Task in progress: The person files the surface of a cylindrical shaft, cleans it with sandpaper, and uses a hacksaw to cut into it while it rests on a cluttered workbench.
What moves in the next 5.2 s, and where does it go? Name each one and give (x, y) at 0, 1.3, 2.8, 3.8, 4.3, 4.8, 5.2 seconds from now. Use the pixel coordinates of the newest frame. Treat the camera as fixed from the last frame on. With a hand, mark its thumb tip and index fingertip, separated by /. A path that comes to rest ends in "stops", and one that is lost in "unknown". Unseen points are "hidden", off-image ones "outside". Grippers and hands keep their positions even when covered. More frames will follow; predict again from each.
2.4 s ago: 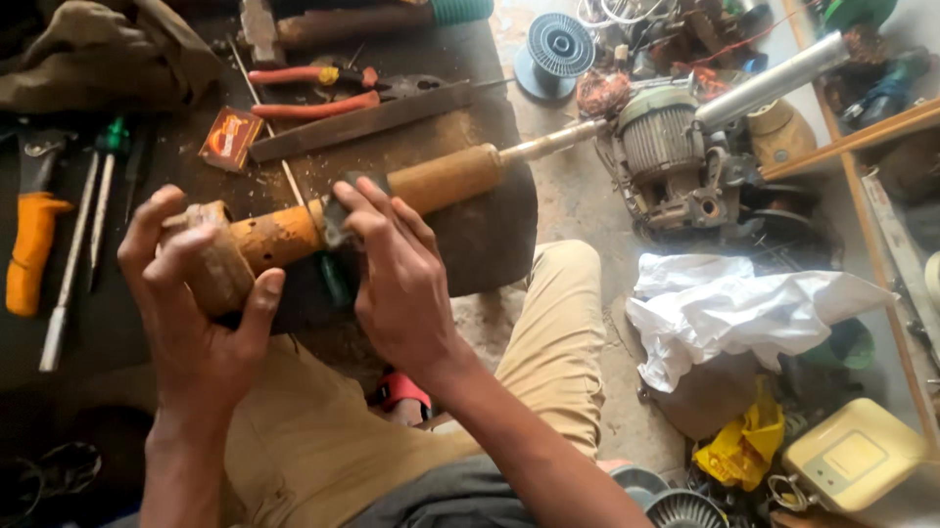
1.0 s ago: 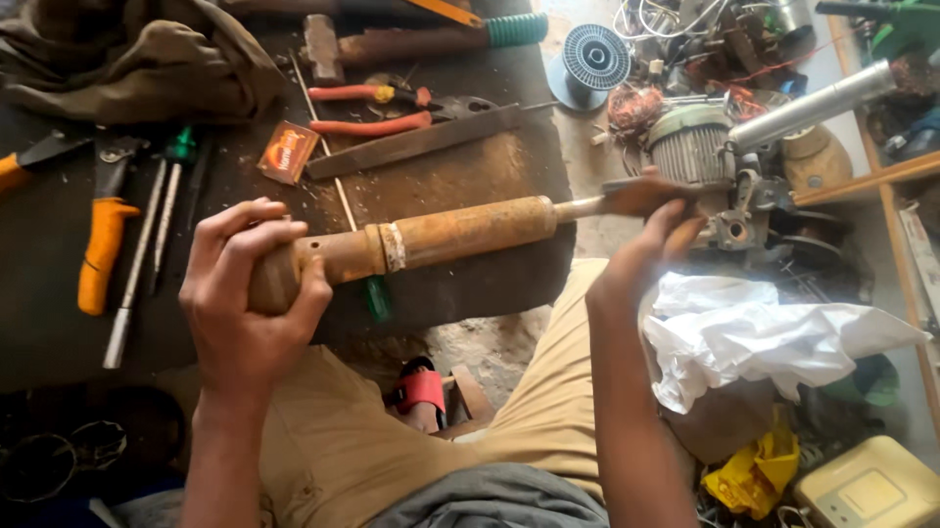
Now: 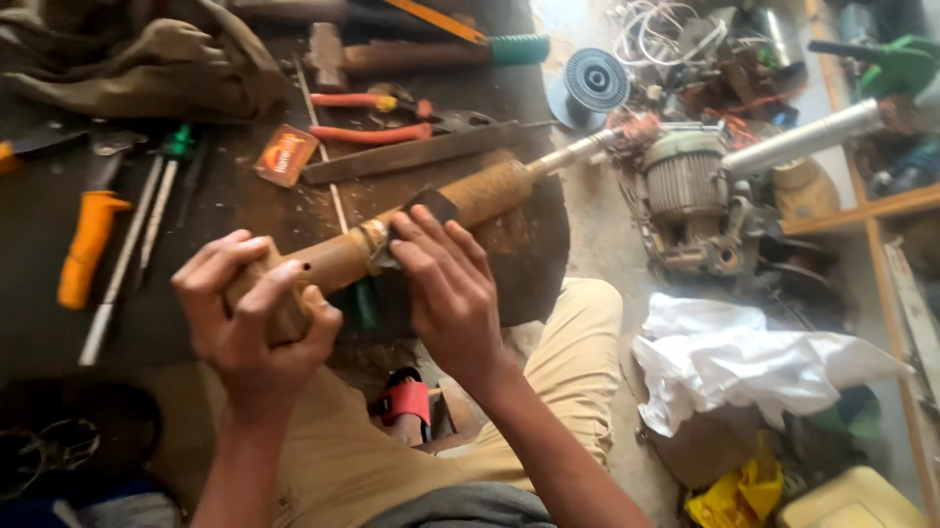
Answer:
rusty cylindrical metal shaft: (394, 232) (414, 216) (424, 251) (413, 256) (423, 246) (409, 236) (396, 248)
dark piece of sandpaper: (423, 210) (488, 173) (516, 184) (450, 223) (521, 141) outside (413, 124)
left hand: (310, 287)/(294, 266) (292, 266)/(275, 247) (360, 344)/(344, 342) (357, 340)/(346, 353) (350, 335)/(335, 328) (341, 325)/(325, 317) (323, 320)/(298, 309)
right hand: (429, 250)/(416, 242) (492, 204)/(479, 190) (518, 218)/(501, 199) (463, 245)/(427, 233) (556, 118)/(544, 110) (567, 48)/(581, 35) (390, 48)/(375, 35)

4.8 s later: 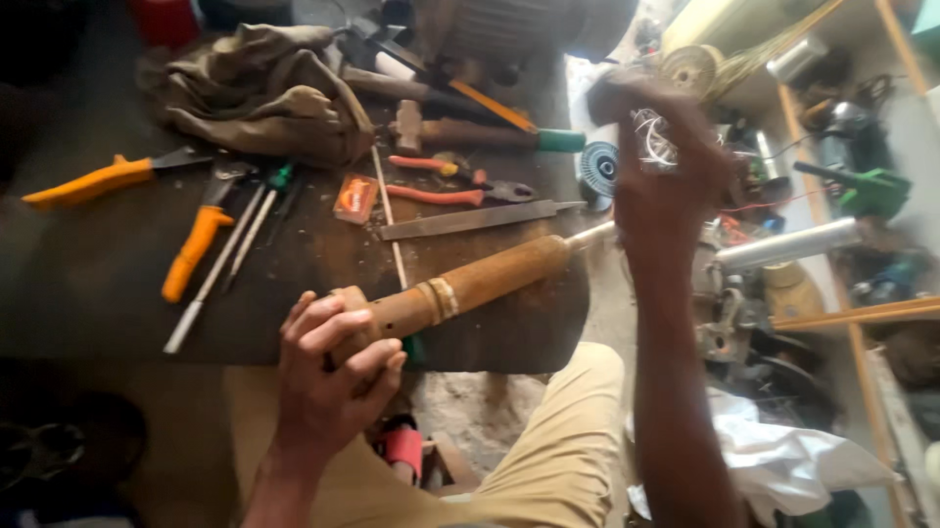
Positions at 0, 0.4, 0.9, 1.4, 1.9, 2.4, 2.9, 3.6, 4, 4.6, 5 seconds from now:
rusty cylindrical metal shaft: (470, 285) (463, 293) (440, 286) (460, 279) (466, 278) (442, 292) (482, 280) (484, 282) (519, 270) (469, 314) (481, 298)
dark piece of sandpaper: (611, 100) (479, 192) stops
olive-brown cloth rag: (257, 95) (257, 95) (235, 87) (333, 118) (459, 157) (373, 173) (389, 169) (407, 162) (374, 152) (406, 174) (401, 164)
left hand: (397, 357)/(391, 347) (386, 349)/(374, 336) (373, 339)/(355, 314) (376, 334)/(361, 312) (385, 334)/(371, 310) (386, 332)/(375, 309) (392, 313)/(378, 293) (389, 313)/(378, 299) (385, 325)/(372, 312) (416, 384)/(367, 365) (410, 391)/(340, 303)
right hand: (617, 151)/(630, 143) (481, 134)/(469, 122) (307, 83)/(277, 61) unknown

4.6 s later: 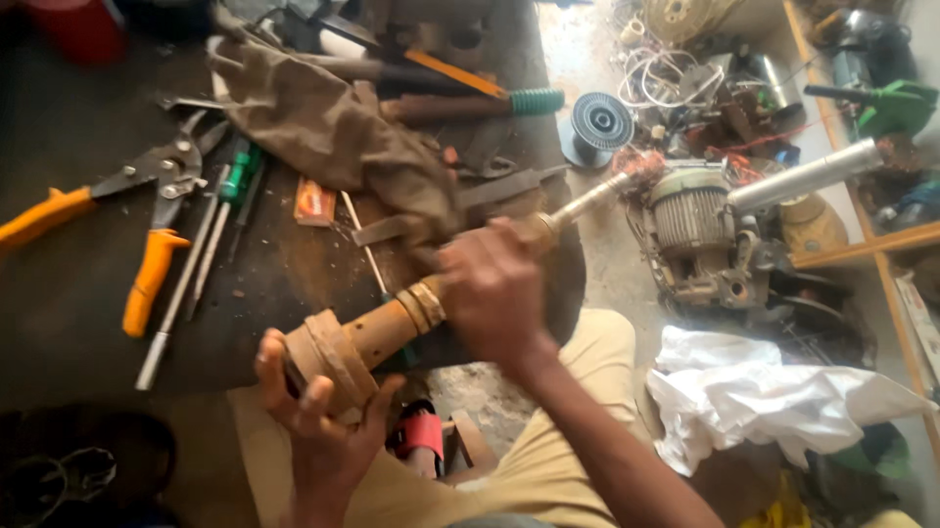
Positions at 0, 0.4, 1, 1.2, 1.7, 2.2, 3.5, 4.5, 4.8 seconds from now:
rusty cylindrical metal shaft: (433, 298) (445, 279) (421, 277) (488, 255) (454, 275) (454, 229) (413, 198) (432, 191) (448, 243)
olive-brown cloth rag: (345, 147) (334, 137) (316, 147) (290, 137) (340, 146) (349, 152) (347, 135) (339, 109) (354, 158)
left hand: (390, 379)/(317, 378) (382, 389)/(279, 311) (359, 347)/(283, 268) (350, 374)/(282, 324) (344, 369)/(333, 325) (415, 291)/(399, 221) (396, 218)/(361, 179) (376, 229)/(374, 171) (392, 294)/(375, 255)
right hand: (452, 253)/(452, 255) (495, 216)/(488, 219) (446, 230)/(449, 236) (390, 258)/(396, 260) (536, 195)/(527, 208) (515, 148)/(518, 164) (452, 164)/(458, 175) (496, 150)/(499, 163) (496, 186)/(497, 196)

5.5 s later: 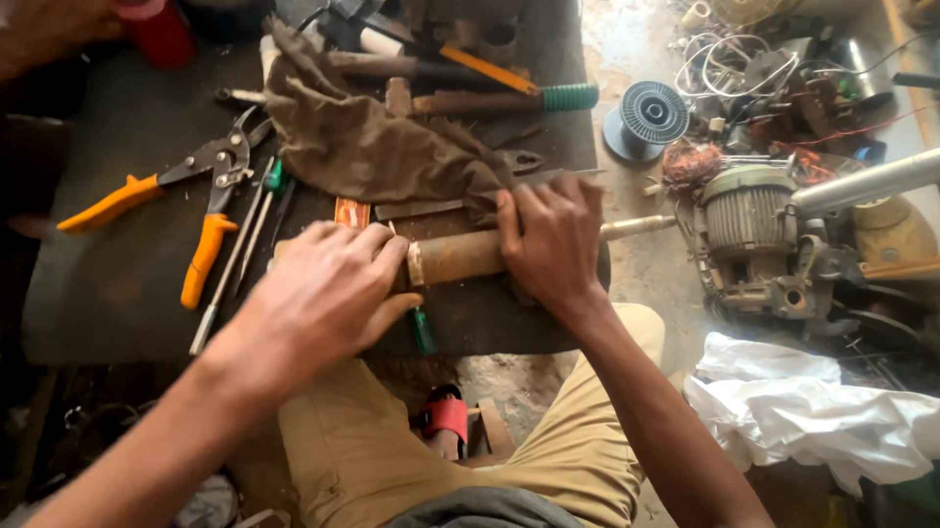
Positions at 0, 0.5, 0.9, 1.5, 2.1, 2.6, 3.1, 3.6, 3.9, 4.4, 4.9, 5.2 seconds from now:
rusty cylindrical metal shaft: (458, 257) (454, 245) (460, 238) (460, 233) (416, 224) (450, 221) (427, 221) (411, 216) (368, 221) (443, 212) (540, 238) (410, 252)
olive-brown cloth rag: (374, 147) (389, 155) (402, 146) (526, 129) (471, 145) (515, 152) (491, 147) (518, 158) (484, 159) (519, 165) (508, 170) (504, 170)
left hand: (408, 301)/(391, 250) (413, 283)/(406, 220) (416, 271)/(406, 211) (418, 258)/(405, 209) (397, 257)/(406, 201) (400, 255)/(410, 199) (399, 252)/(396, 196) (391, 238)/(391, 192) (383, 226)/(383, 200) (394, 237)/(389, 199) (405, 279)/(398, 226) (402, 285)/(385, 229)
right hand: (502, 192)/(514, 210) (526, 162)/(526, 189) (547, 126)/(555, 167) (659, 78)/(647, 121) (436, 202)/(447, 208) (540, 172)/(539, 183) (456, 194)/(468, 200) (460, 229)/(474, 180) (407, 251)/(408, 179) (509, 247)/(490, 181) (414, 253)/(422, 206) (434, 244)/(449, 216)

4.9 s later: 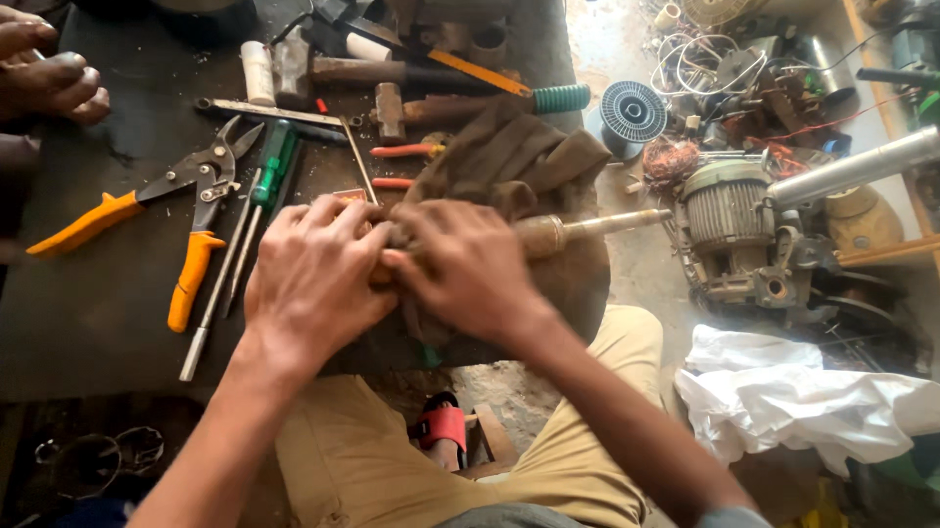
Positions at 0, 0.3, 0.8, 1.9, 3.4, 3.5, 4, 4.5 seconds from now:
rusty cylindrical metal shaft: (532, 238) (396, 257) (444, 234) (434, 240) (441, 257) stops
olive-brown cloth rag: (492, 169) (487, 169) (565, 125) (287, 63) stops
hacksaw blade with orange end: (432, 54) (432, 54) (432, 54) (432, 54) (447, 54) (446, 49) (490, 76) (540, 302)
left hand: (393, 286)/(384, 230) (389, 291)/(370, 233) (404, 279)/(367, 224) (402, 281)/(365, 233) (372, 269)/(365, 266) (372, 270)/(362, 266) (374, 271)/(361, 271) (386, 271)/(366, 243)
right hand: (402, 258)/(409, 208) (422, 247)/(436, 218) (560, 85)/(591, 74) (480, 183)/(480, 160) (479, 52)/(487, 9) (474, 52)/(474, 22) (544, 98)/(534, 84) (577, 366)/(578, 354)

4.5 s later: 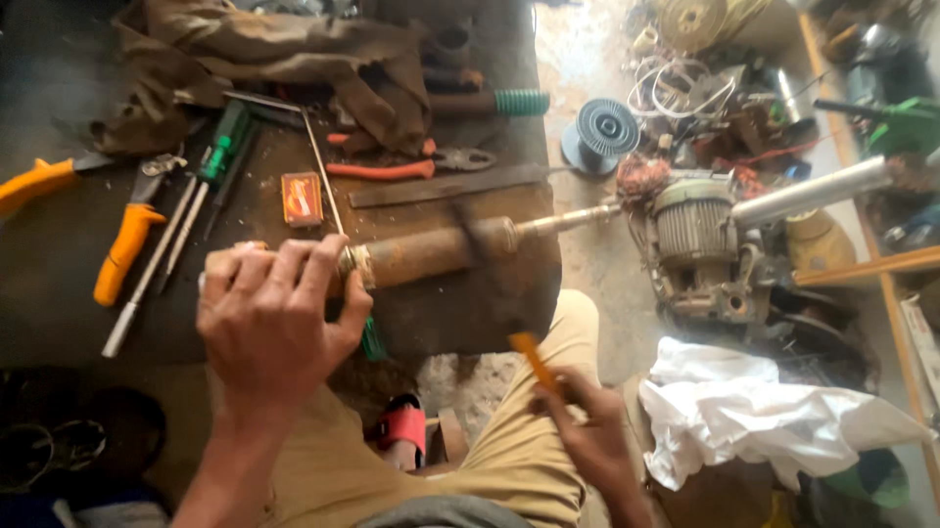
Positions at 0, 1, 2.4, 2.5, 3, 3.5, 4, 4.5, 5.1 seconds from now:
rusty cylindrical metal shaft: (411, 257) (390, 262) (399, 261) (401, 260) (404, 264) (398, 260) (394, 262) (412, 246) (407, 212)
hacksaw blade with orange end: (507, 311) (358, 260) (276, 311) (279, 288) (239, 314) (216, 304) (303, 296) (440, 350) (449, 355)
left hand: (351, 270)/(333, 240) (374, 290)/(354, 250) (359, 298)/(337, 248) (360, 297)/(337, 249) (372, 312)/(331, 249) (362, 296)/(329, 249) (372, 297)/(332, 246) (381, 287)/(330, 239) (382, 253)/(322, 220)
right hand: (544, 379)/(546, 366) (412, 299)/(424, 234) (401, 338)/(401, 271) (399, 309)/(401, 245) (401, 324)/(413, 260) (392, 308)/(396, 249) (427, 296)/(445, 234) (475, 340)/(494, 287) (481, 335)/(510, 273)

